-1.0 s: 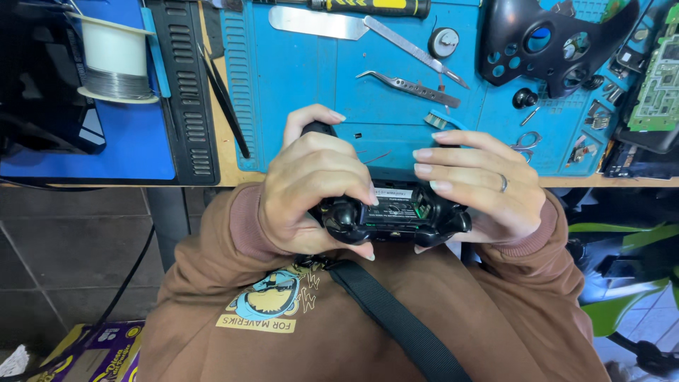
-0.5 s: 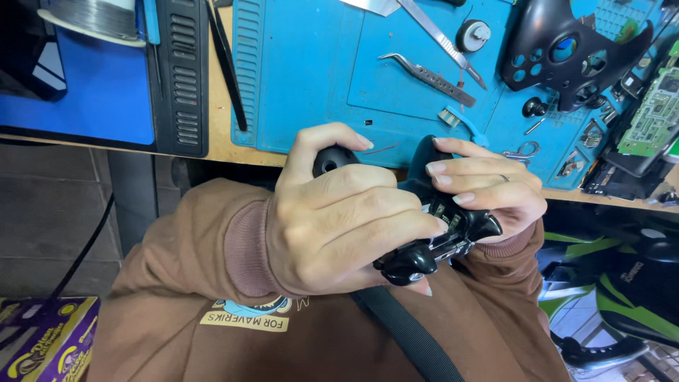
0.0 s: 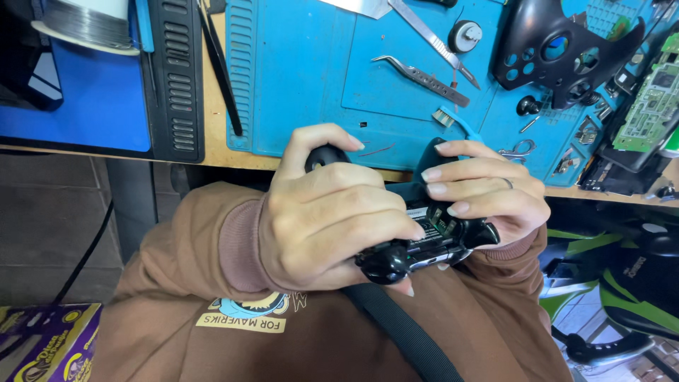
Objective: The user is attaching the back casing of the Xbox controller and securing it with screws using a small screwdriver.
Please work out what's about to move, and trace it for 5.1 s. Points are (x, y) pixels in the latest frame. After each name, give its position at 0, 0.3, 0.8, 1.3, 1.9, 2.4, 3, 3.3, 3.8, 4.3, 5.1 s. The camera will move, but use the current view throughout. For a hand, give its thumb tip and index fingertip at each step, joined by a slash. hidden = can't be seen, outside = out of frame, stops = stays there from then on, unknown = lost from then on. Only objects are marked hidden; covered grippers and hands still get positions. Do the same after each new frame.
black Xbox controller: (408, 215) (411, 196) (403, 168) (402, 164) (395, 164) (379, 161) (382, 158) (388, 162) (395, 159) (383, 164) (386, 183)
left hand: (417, 289)/(417, 228) (407, 255)/(402, 187) (421, 215)/(415, 188) (425, 196)/(419, 176) (407, 203)/(409, 181) (385, 180)/(393, 177) (376, 184)/(384, 185) (388, 218)/(404, 227) (388, 212)/(408, 218) (394, 207)/(411, 205) (407, 245)/(415, 226)
right hand: (462, 228)/(457, 212) (447, 263)/(454, 206) (416, 236)/(430, 178) (411, 231)/(427, 171) (457, 203)/(450, 204) (454, 201)/(455, 197) (441, 190)/(441, 175) (447, 203)/(418, 169) (464, 189)/(448, 162) (453, 191)/(433, 170) (441, 185)/(435, 185)

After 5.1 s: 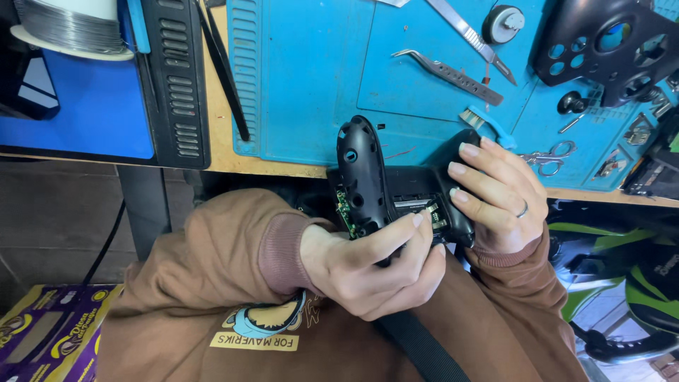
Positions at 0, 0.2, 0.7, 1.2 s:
left hand: (430, 277)/(439, 252) (424, 283)/(430, 252) (422, 284)/(429, 256) (407, 243)/(429, 226)
right hand: (469, 198)/(461, 198) (465, 199)/(459, 199) (470, 206)/(456, 200) (466, 214)/(461, 198)

